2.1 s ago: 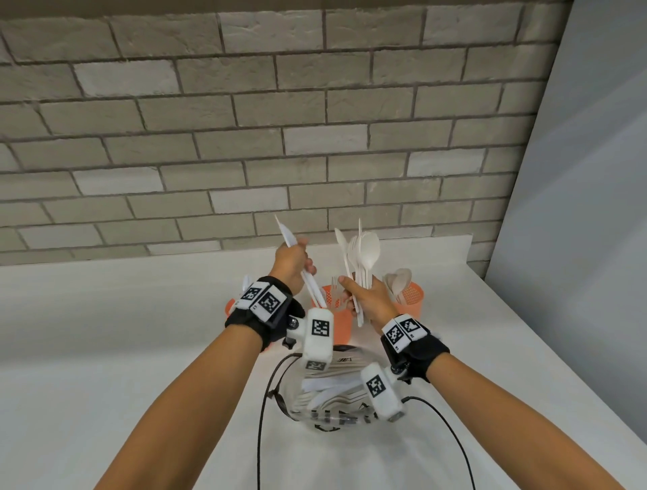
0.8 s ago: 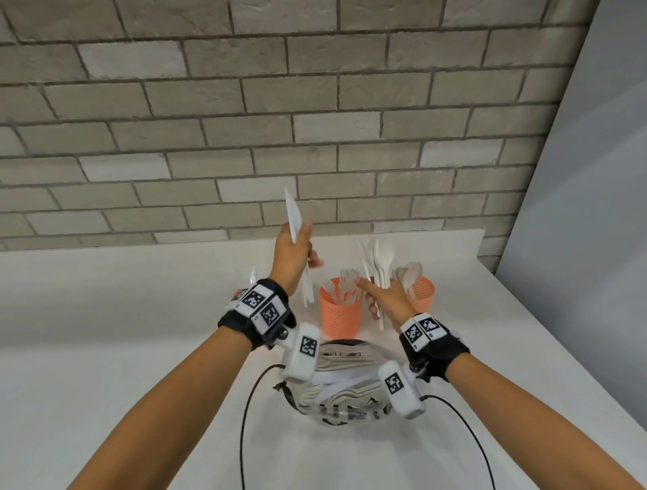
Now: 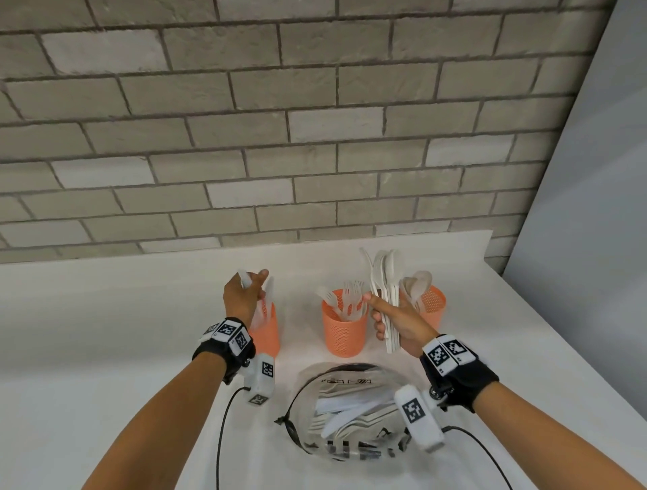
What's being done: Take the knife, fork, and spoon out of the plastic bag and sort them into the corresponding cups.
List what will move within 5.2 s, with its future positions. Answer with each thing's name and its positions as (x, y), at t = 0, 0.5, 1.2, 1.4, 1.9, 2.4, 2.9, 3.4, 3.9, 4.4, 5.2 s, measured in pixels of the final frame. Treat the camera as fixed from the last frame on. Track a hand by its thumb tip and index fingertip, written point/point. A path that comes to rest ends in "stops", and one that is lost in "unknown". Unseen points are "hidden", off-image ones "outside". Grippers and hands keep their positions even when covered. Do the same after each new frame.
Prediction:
bunch of white plastic spoons and mixed cutlery: (386, 297) (383, 298) (383, 298) (384, 301) (383, 299) (390, 299) (374, 314) (361, 290) (397, 298) (392, 301) (402, 301)
bunch of white plastic forks: hidden hidden hidden hidden (371, 286) (313, 250) (340, 315) (346, 286) (321, 317) (341, 312) (334, 301)
left hand: (265, 270)/(262, 286) (258, 282)/(254, 281) (380, 268)/(362, 252) (380, 271)/(360, 263) (372, 264)/(366, 264) (296, 226)/(306, 225) (384, 285)/(391, 286) (379, 262)/(356, 270) (326, 268)/(331, 295) (353, 275)/(356, 289) (350, 265)/(347, 278)
right hand: (363, 294)/(368, 302) (363, 289)/(359, 298) (357, 296)/(357, 301) (356, 302)/(357, 304) (357, 303)/(358, 304) (368, 296)/(371, 307) (350, 335)/(368, 339) (349, 294)/(347, 299) (382, 283)/(366, 284) (372, 298)/(372, 302) (383, 305)/(378, 305)

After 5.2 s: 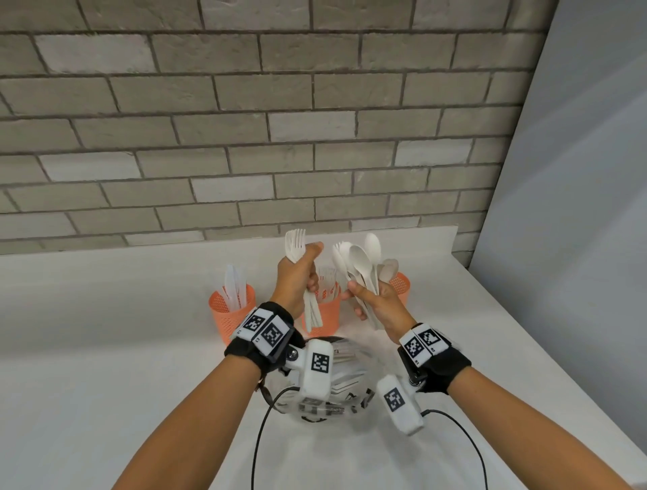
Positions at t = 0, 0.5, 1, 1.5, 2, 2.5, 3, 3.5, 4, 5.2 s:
bunch of white plastic spoons and mixed cutlery: (365, 278) (362, 281) (367, 287) (367, 288) (364, 287) (384, 273) (418, 247) (403, 263) (392, 277) hidden
bunch of white plastic forks: (304, 278) (301, 280) (313, 273) (324, 281) (325, 288) (322, 288) (294, 254) (313, 276) (326, 281) hidden
left hand: (319, 246)/(316, 257) (325, 251)/(320, 261) (332, 244)/(335, 255) (349, 264)/(347, 271) (332, 266)/(342, 274) (327, 256)/(332, 267) (294, 222)/(302, 234) (319, 262)/(313, 257) (327, 260)/(318, 268) (336, 275)/(318, 262)
right hand: (348, 281)/(344, 282) (347, 283)/(339, 287) (350, 279)/(346, 287) (349, 276)/(331, 281) (348, 270)/(334, 283) (365, 268)/(369, 273) (403, 230)/(395, 237) (392, 257)/(399, 260) (384, 264)/(399, 248) (371, 265)/(375, 253)

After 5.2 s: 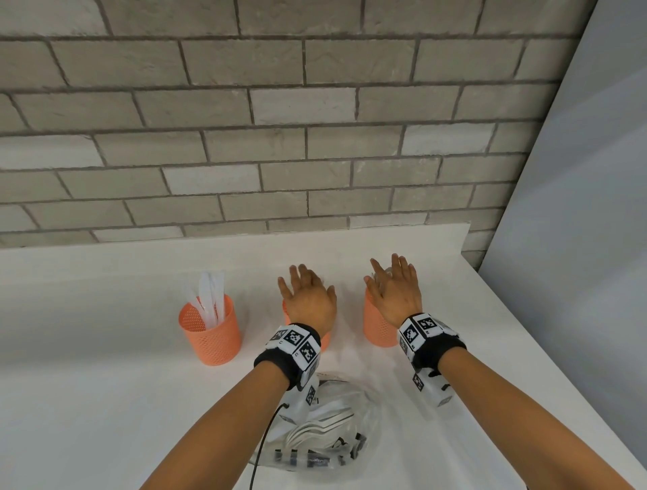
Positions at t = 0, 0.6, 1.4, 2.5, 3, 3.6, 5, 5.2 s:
clear plastic bag with black trim: (315, 424) (315, 424) (303, 416) (297, 392) (297, 399) (296, 412) (303, 444) (303, 444)
bunch of white plastic spoons and mixed cutlery: hidden hidden hidden (302, 379) (301, 382) (310, 367) (333, 296) (339, 288)
left hand: (327, 287)/(308, 270) (347, 279)/(320, 258) (271, 426)/(272, 380) (258, 387)/(267, 348) (257, 392)/(268, 353) (253, 393)/(264, 359) (304, 327)/(340, 340) (311, 321)/(343, 318)
right hand: (369, 276)/(375, 259) (362, 284)/(378, 252) (322, 431)/(298, 373) (319, 386)/(314, 380) (297, 395)/(304, 377) (308, 397)/(306, 358) (305, 283)/(307, 274) (304, 300)/(309, 296)

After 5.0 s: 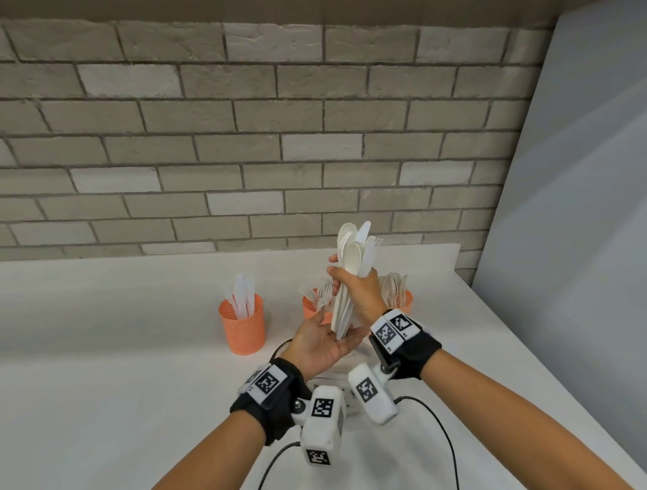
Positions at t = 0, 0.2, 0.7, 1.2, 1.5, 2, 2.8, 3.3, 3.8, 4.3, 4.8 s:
bunch of white plastic spoons and mixed cutlery: (350, 277) (354, 274) (350, 275) (353, 285) (354, 286) (360, 296) (350, 315) (362, 297) (360, 304) (365, 300) (365, 300)
bunch of white plastic knives: hidden hidden hidden (349, 282) (347, 278) (313, 260) (322, 301) (308, 298) (313, 275) (324, 275) (334, 288)
left hand: (326, 307)/(354, 316) (332, 303)/(355, 302) (320, 285)/(325, 280) (346, 259)/(342, 261) (347, 259)/(345, 254) (300, 228)/(308, 228) (357, 283)/(356, 293) (320, 259)/(331, 270) (339, 259)/(339, 255) (326, 252)/(328, 259) (341, 274)/(347, 289)
right hand: (329, 268)/(331, 260) (328, 283)/(332, 280) (337, 297)/(340, 293) (345, 308)/(347, 301) (348, 309)/(353, 302) (348, 316)/(347, 310) (325, 319)/(334, 330) (346, 304)/(353, 314) (340, 316)/(350, 323) (351, 289)/(341, 309) (349, 288)/(341, 308)

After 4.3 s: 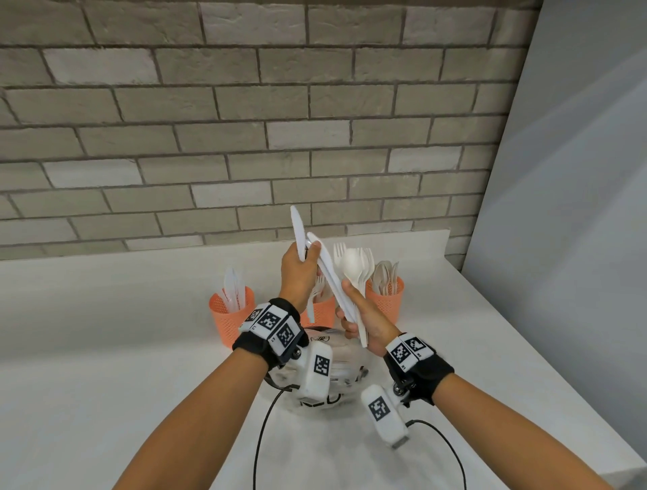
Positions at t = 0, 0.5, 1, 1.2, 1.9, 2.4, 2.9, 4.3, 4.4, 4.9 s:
bunch of white plastic spoons and mixed cutlery: (357, 289) (357, 289) (355, 291) (349, 286) (344, 286) (342, 287) (340, 296) (345, 291) stops
bunch of white plastic knives: (314, 265) (325, 278) (256, 276) (225, 258) (239, 290) hidden hidden hidden hidden hidden
bunch of white plastic forks: hidden hidden hidden hidden hidden hidden (312, 263) (284, 268) (284, 269) (306, 274)
left hand: (315, 242)/(319, 249) (332, 264)/(338, 278) (267, 256)/(269, 263) (234, 233)/(236, 259) (235, 264)/(241, 270) (271, 247)/(279, 243) (298, 244)/(302, 247) (284, 236)/(290, 246) (282, 239)/(292, 247) (324, 264)/(328, 266)
right hand: (342, 278)/(333, 299) (340, 278)/(333, 297) (336, 289)/(334, 299) (330, 283)/(340, 301) (327, 280)/(334, 298) (325, 279)/(330, 296) (322, 290)/(322, 306) (338, 293)/(330, 307) (339, 291)/(328, 306) (338, 289)/(325, 307)

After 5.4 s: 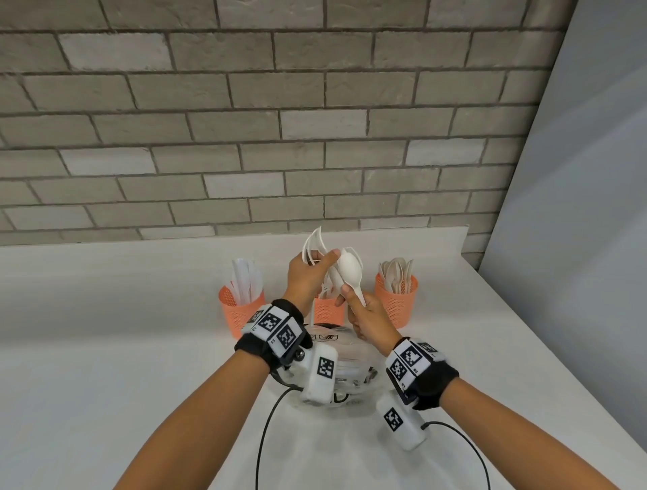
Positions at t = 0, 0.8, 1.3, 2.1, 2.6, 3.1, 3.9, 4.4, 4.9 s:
bunch of white plastic spoons and mixed cutlery: (353, 284) (349, 307) (370, 295) (358, 283) (416, 258) (431, 246) (402, 272) hidden hidden
bunch of white plastic forks: (314, 266) (321, 290) (319, 291) (331, 285) (291, 255) (292, 242) (318, 274) hidden hidden
left hand: (335, 249)/(331, 258) (354, 275)/(355, 276) (329, 261)/(334, 272) (341, 264)/(347, 275) (303, 236)/(304, 249) (294, 216)/(301, 237) (319, 257)/(313, 247) (327, 263)/(331, 262) (356, 272)/(331, 254)
right hand: (345, 285)/(340, 304) (325, 311)/(348, 320) (364, 279)/(354, 297) (354, 278)/(344, 290) (391, 259)/(395, 265) (420, 230)/(412, 243) (394, 263)/(403, 248) (380, 266)/(382, 258) (375, 270)/(380, 256)

